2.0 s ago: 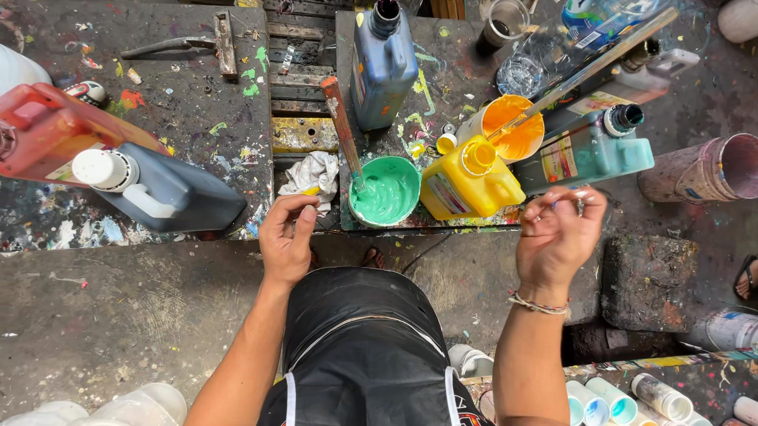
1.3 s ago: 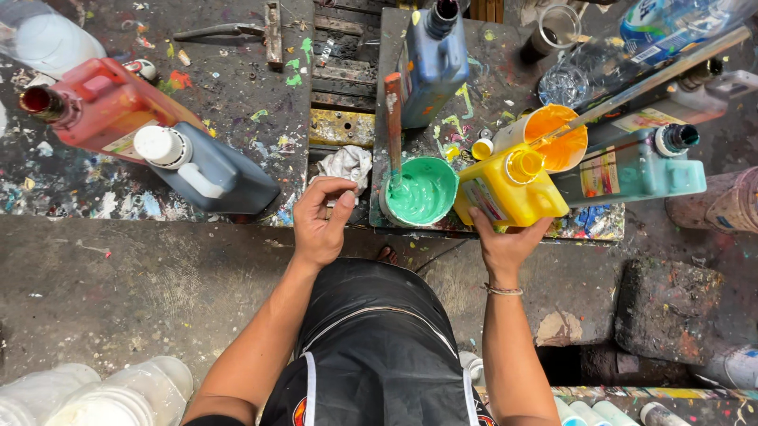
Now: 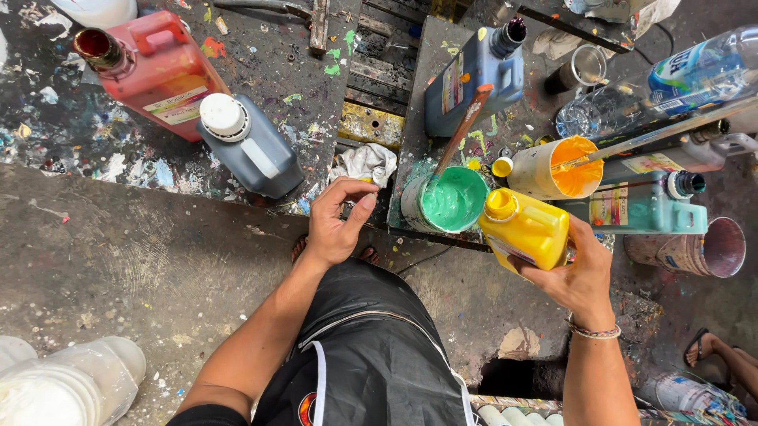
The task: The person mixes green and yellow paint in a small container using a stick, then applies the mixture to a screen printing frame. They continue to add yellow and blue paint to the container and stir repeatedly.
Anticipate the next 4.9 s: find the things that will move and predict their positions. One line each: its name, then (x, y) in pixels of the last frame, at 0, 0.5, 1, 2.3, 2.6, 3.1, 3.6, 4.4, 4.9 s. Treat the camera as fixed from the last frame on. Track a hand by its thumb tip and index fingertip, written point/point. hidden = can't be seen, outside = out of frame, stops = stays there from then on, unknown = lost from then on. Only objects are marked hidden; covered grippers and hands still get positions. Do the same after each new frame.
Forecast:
yellow plastic jug: (525, 230) (528, 230) (544, 192) (521, 142) (526, 147) stops
orange-tipped wooden stirring stick: (459, 135) (459, 135) (459, 135) (459, 135) (459, 135) (526, 183) (532, 188) (537, 199) (516, 209)
left hand: (372, 194)/(375, 189) (374, 197)/(377, 191) (395, 220)/(394, 200) (437, 236)/(421, 174) (437, 237)/(425, 178) (452, 236)/(423, 174) (449, 232)/(424, 177) stops
right hand: (520, 258)/(559, 215) (520, 253)/(561, 211) (506, 209)/(571, 191) (491, 168)/(543, 144) (544, 217)/(580, 214) (583, 192)/(514, 187) (581, 198)/(522, 193) (594, 207)/(540, 196) (563, 214)/(507, 212)

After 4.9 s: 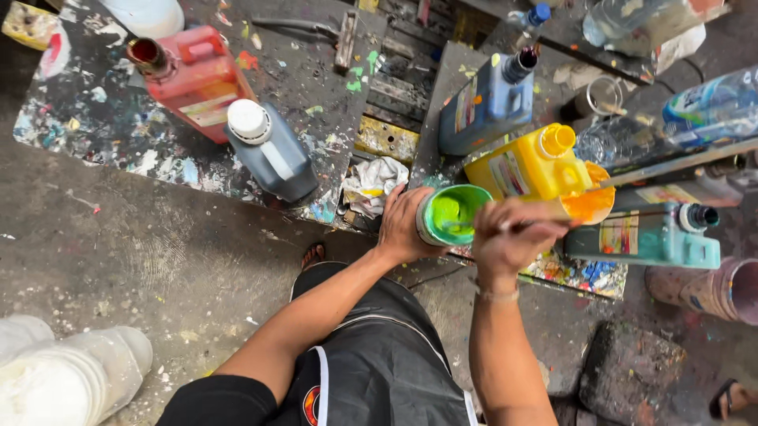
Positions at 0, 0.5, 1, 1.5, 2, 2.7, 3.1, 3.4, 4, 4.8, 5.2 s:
orange-tipped wooden stirring stick: (519, 225) (542, 223) (545, 216) (551, 217) (571, 228) (566, 222) (524, 219) (566, 219) (531, 221) (543, 235) (534, 219)
right hand: (565, 233)/(510, 228) (587, 231)/(540, 219) (599, 233)/(546, 216) (610, 233)/(555, 216) (631, 250)/(576, 225) (628, 244)/(570, 223) (581, 222)/(523, 222) (625, 237)/(562, 223) (575, 227)/(522, 216) (604, 251)/(544, 237) (574, 218)/(523, 214)

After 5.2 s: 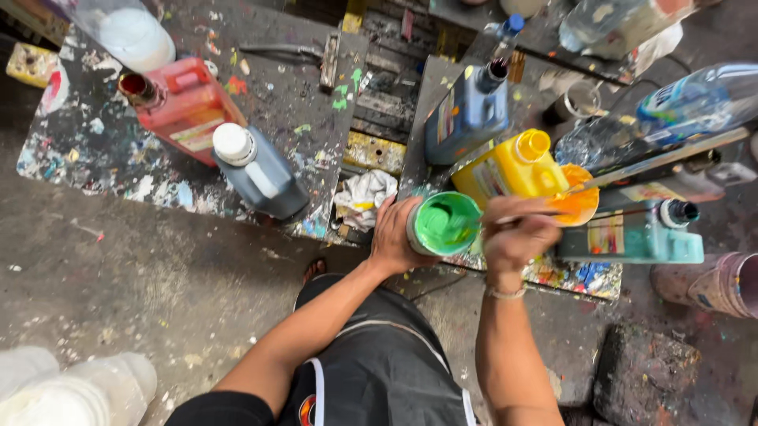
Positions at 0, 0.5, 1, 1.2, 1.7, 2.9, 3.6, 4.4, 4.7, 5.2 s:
cup of green paint: (444, 225) (439, 224) (430, 223) (433, 223) (437, 222) (441, 224) (437, 225) (653, 375) (751, 401) outside
orange-tipped wooden stirring stick: (515, 221) (505, 220) (469, 228) (477, 222) (500, 225) (528, 227) (537, 238) outside outside outside
left hand: (442, 256)/(419, 200) (446, 258)/(420, 199) (444, 254)/(417, 201) (444, 251)/(418, 199) (444, 256)/(415, 199) (442, 259)/(415, 199) (437, 256)/(417, 204) (631, 398)/(656, 340) (729, 419)/(755, 365) outside
right hand: (550, 218)/(503, 217) (546, 217)/(496, 218) (489, 237)/(453, 223) (526, 210)/(467, 237) (536, 227)/(483, 229) (553, 229)/(509, 222) (585, 254)/(536, 236) outside outside outside

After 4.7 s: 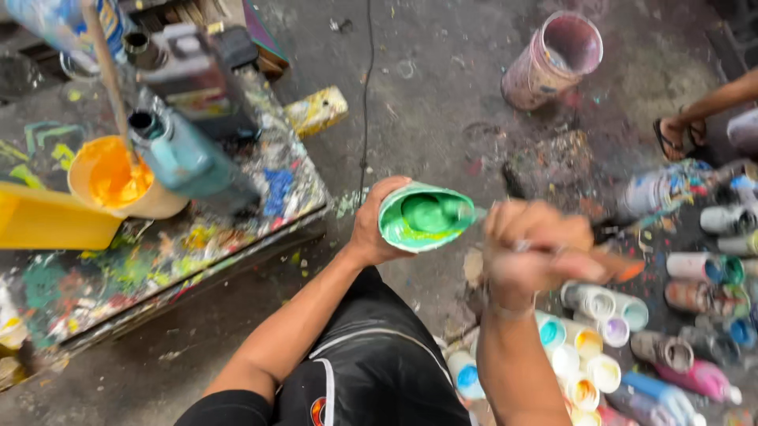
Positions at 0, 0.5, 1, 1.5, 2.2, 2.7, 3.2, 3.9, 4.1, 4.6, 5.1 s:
cup of green paint: (425, 218) (494, 55) outside outside outside outside outside outside outside outside outside
orange-tipped wooden stirring stick: (547, 246) outside outside outside outside outside outside outside outside outside outside
left hand: (426, 247)/(401, 186) (484, 92)/(483, 29) outside outside outside outside outside outside outside outside outside
right hand: (603, 274)/(538, 244) outside outside outside outside outside outside outside outside outside outside

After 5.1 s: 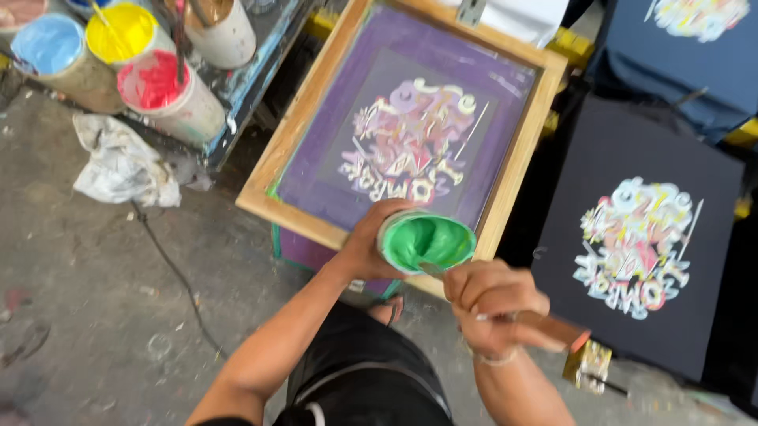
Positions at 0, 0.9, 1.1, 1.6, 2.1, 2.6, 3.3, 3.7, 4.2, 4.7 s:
cup of green paint: (425, 243) (359, 215) (365, 208) (391, 177) (375, 139) (365, 149) (371, 153) (374, 153) (374, 151) (358, 172)
orange-tipped wooden stirring stick: (507, 310) (432, 191) (463, 199) (497, 195) (506, 149) (507, 132) (504, 133) (504, 135) (500, 129) (476, 178)
left hand: (416, 274)/(408, 206) (350, 245)/(344, 184) (350, 238)/(349, 174) (376, 206)/(375, 146) (375, 171)/(356, 114) (373, 179)/(353, 125) (375, 180)/(357, 126) (373, 183)/(356, 127) (369, 180)/(352, 126) (344, 210)/(342, 142)
right hand: (551, 342)/(481, 312) (467, 182)/(451, 175) (421, 187)/(476, 178) (514, 205)/(511, 185) (508, 173)/(515, 166) (507, 156)/(515, 155) (501, 156)/(510, 153) (502, 156)/(511, 153) (500, 154)/(509, 150) (486, 178)/(443, 172)

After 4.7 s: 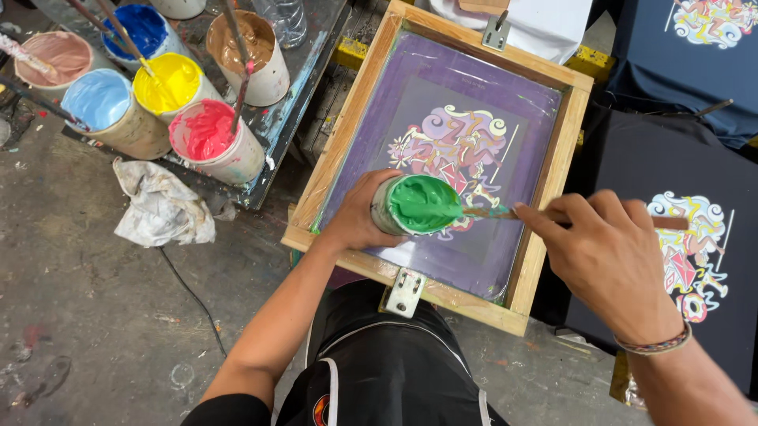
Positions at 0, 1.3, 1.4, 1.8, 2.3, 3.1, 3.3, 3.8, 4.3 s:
cup of green paint: (417, 205) (430, 205) (430, 205) (429, 213) (428, 199) (438, 203) (424, 206) (451, 233) (419, 250)
orange-tipped wooden stirring stick: (557, 217) (524, 245) (519, 254) (543, 223) (516, 242) (523, 221) (506, 212) (549, 258) (495, 317)
left hand: (405, 242)/(400, 175) (424, 209)/(413, 185) (427, 210)/(419, 180) (404, 249)/(419, 183) (424, 209)/(409, 179) (432, 236)/(419, 176) (426, 242)/(414, 187) (439, 271)/(447, 202) (407, 280)/(402, 215)
right hand: (567, 217)/(520, 211) (502, 248)/(480, 230) (495, 251)/(473, 240) (510, 224)/(493, 218) (513, 249)/(499, 242) (505, 228)/(484, 223) (580, 236)/(712, 207) (616, 297)/(543, 261) (563, 369)/(484, 330)

